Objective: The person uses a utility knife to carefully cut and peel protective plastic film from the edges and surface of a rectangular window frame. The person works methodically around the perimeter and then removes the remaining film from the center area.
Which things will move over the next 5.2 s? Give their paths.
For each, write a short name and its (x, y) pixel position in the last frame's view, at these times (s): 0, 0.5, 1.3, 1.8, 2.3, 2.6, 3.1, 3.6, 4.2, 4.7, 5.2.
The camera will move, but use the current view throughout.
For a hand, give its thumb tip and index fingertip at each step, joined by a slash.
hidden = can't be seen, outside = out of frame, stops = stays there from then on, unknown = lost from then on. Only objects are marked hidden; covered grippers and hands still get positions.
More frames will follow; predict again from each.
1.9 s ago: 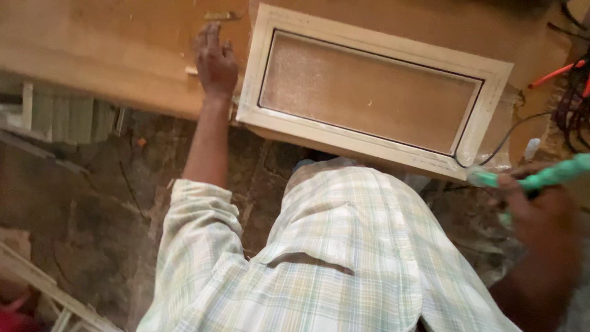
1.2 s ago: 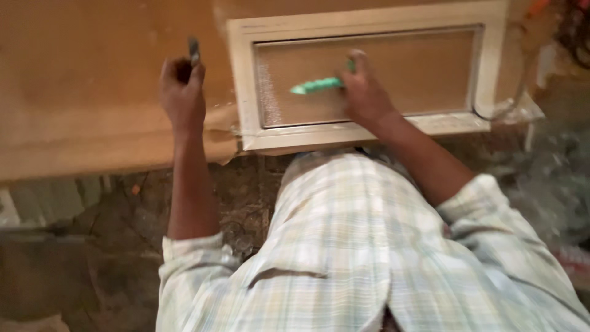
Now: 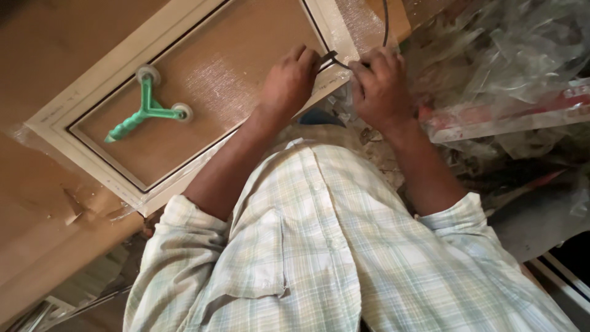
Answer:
green two-wheel spline roller: (145, 113) (145, 113) (145, 113) (145, 113) (145, 113) (145, 113) (193, 101) (377, 16) (397, 18) (394, 2) outside
small utility knife: (323, 61) (322, 64) (324, 64) (320, 74) (289, 80) (181, 117) (184, 103) (272, 135) (315, 133) stops
black rubber spline cord: (384, 39) (378, 40) (384, 45) (386, 46) (406, 32) hidden hidden hidden hidden hidden hidden
left hand: (317, 65)/(315, 62) (316, 70)/(313, 68) (314, 72)/(316, 64) (312, 81)/(308, 78) (283, 87)/(281, 83) (196, 117)/(177, 113) (193, 106)/(177, 105) (278, 132)/(264, 133) (302, 132)/(299, 105) stops
right hand: (354, 79)/(352, 66) (354, 81)/(349, 68) (339, 89)/(347, 68) (342, 90)/(351, 70) (402, 56)/(403, 50) outside (244, 125)/(223, 91) (366, 25)/(377, 15) (381, 30)/(397, 20) (382, 17)/(399, 11) outside

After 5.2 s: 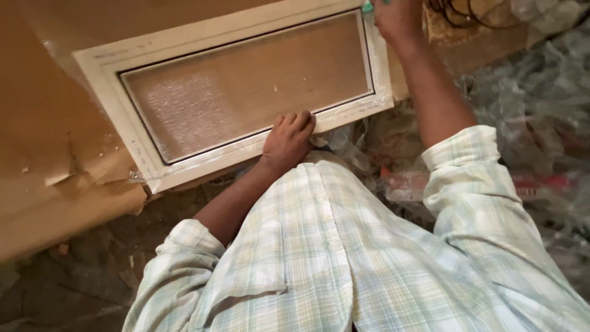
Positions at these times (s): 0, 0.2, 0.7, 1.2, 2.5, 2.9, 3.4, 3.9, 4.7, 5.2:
green two-wheel spline roller: (371, 6) (372, 2) (91, 59) hidden (78, 155) (83, 138) (100, 110) (109, 103) (29, 111) outside
small utility knife: (318, 142) (308, 141) (76, 195) (71, 212) (118, 162) (128, 154) (157, 142) (158, 142) (166, 142) (179, 147)
left hand: (307, 140)/(312, 118) (301, 142)/(304, 126) (89, 190)/(73, 191) (90, 210)/(79, 208) (139, 159)/(136, 161) (148, 154)/(144, 156) (169, 144)/(165, 143) (171, 144)/(164, 144) (178, 147)/(172, 143) (192, 156)/(187, 150)
right hand: outside (363, 13)/(370, 7) (123, 64)/(124, 49) unknown

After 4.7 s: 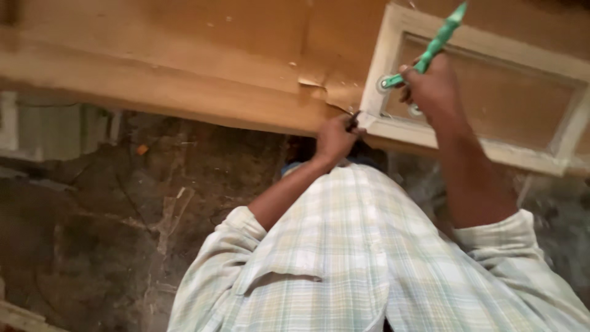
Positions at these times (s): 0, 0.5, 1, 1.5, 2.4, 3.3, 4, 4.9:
green two-wheel spline roller: (425, 61) (332, 8) stops
small utility knife: (352, 121) (350, 130) (340, 113) (365, 103) (439, 56) (391, 43) (408, 47) (384, 35)
clear mesh film sheet: (484, 97) (484, 97) (484, 97) (484, 97) (489, 85) (481, 99) (485, 101) (480, 98)
left hand: (363, 131)/(355, 124) (359, 143)/(353, 134) (344, 123)/(344, 118) (368, 112)/(365, 111) (384, 25)/(368, 30) (373, 36)/(360, 37) (375, 45)/(362, 50) (370, 47)/(363, 50)
right hand: (401, 71)/(410, 69) (356, 29)/(368, 16) (379, 132)/(374, 126) (373, 123)/(368, 119) (442, 68)/(435, 65) (397, 43)/(394, 48) (410, 53)/(415, 49) (398, 40)/(398, 38)

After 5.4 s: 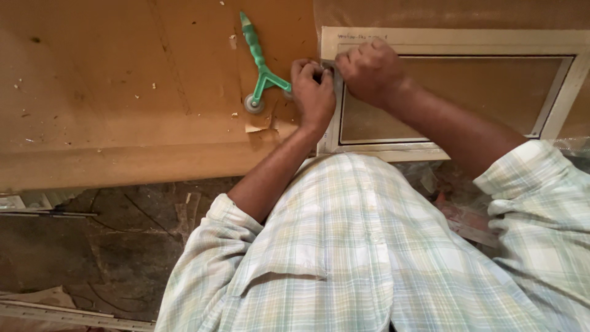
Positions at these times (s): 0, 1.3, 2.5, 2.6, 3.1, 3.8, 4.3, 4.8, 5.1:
small utility knife: (334, 64) (338, 61) (349, 65) (348, 65) (335, 66) (352, 63) (353, 64) (393, 60) (402, 62)
left hand: (329, 70)/(324, 75) (328, 69)/(325, 70) (333, 73)/(329, 75) (332, 74)/(328, 76) (337, 80)/(336, 79) (332, 71)/(325, 74) (330, 73)/(323, 77) (329, 74)/(322, 77) (337, 58)/(327, 61)
right hand: (349, 67)/(351, 64) (352, 66)/(353, 65) (365, 72)/(362, 68) (366, 71)/(362, 68) (353, 71)/(354, 67) (367, 70)/(365, 66) (368, 71)/(374, 71) (402, 65)/(409, 69) (402, 71)/(403, 67)

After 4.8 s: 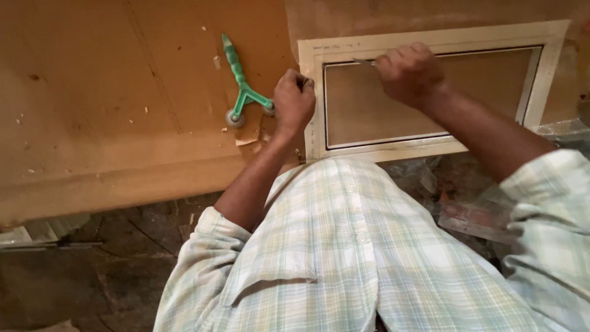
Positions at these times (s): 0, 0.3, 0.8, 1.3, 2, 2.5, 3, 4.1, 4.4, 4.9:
small utility knife: (369, 62) (377, 63) (345, 68) (338, 73) (351, 71) (358, 76) (343, 68) (389, 70) (392, 79) (345, 67)
clear mesh film sheet: (433, 97) (436, 94) (434, 94) (438, 94) (439, 93) (445, 97) (445, 94) (449, 95) (448, 94) (443, 94)
left hand: (309, 80)/(303, 83) (315, 64)/(306, 68) (313, 54)/(308, 52) (310, 54)/(309, 45) (307, 54)/(308, 40) (325, 57)/(320, 47) (320, 50)/(321, 39) (316, 52)/(316, 43) (328, 53)/(320, 50) (331, 52)/(326, 47)
right hand: (377, 65)/(385, 69) (378, 72)/(378, 67) (355, 77)/(353, 71) (349, 78)/(350, 73) (359, 75)/(366, 72) (363, 79)/(367, 75) (357, 76)/(355, 70) (397, 74)/(405, 76) (393, 82)/(400, 83) (358, 76)/(358, 70)

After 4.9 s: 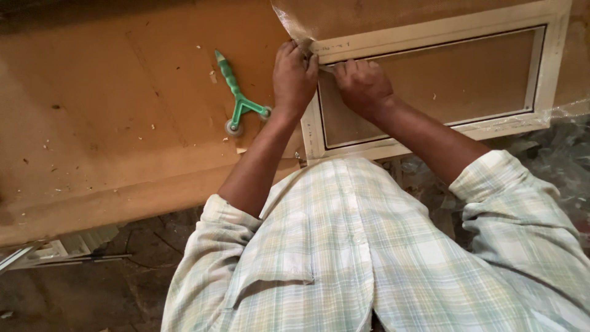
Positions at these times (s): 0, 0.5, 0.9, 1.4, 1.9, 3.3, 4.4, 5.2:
small utility knife: (331, 69) (332, 71) (340, 72) (363, 81) (338, 80) (335, 72) (354, 66) (393, 68)
clear mesh film sheet: (430, 87) (428, 87) (429, 86) (432, 89) (424, 89) (420, 87) (425, 87) (462, 77)
left hand: (315, 55)/(310, 51) (313, 55)/(308, 49) (310, 57)/(308, 47) (310, 56)/(309, 46) (310, 57)/(309, 46) (314, 60)/(310, 45) (306, 52)/(307, 45) (369, 51)/(342, 44)
right hand: (344, 77)/(344, 71) (345, 76)/(348, 71) (357, 76)/(362, 73) (365, 84)/(377, 84) (335, 86)/(340, 85) (349, 81)/(350, 75) (368, 76)/(369, 71) (395, 72)/(404, 73)

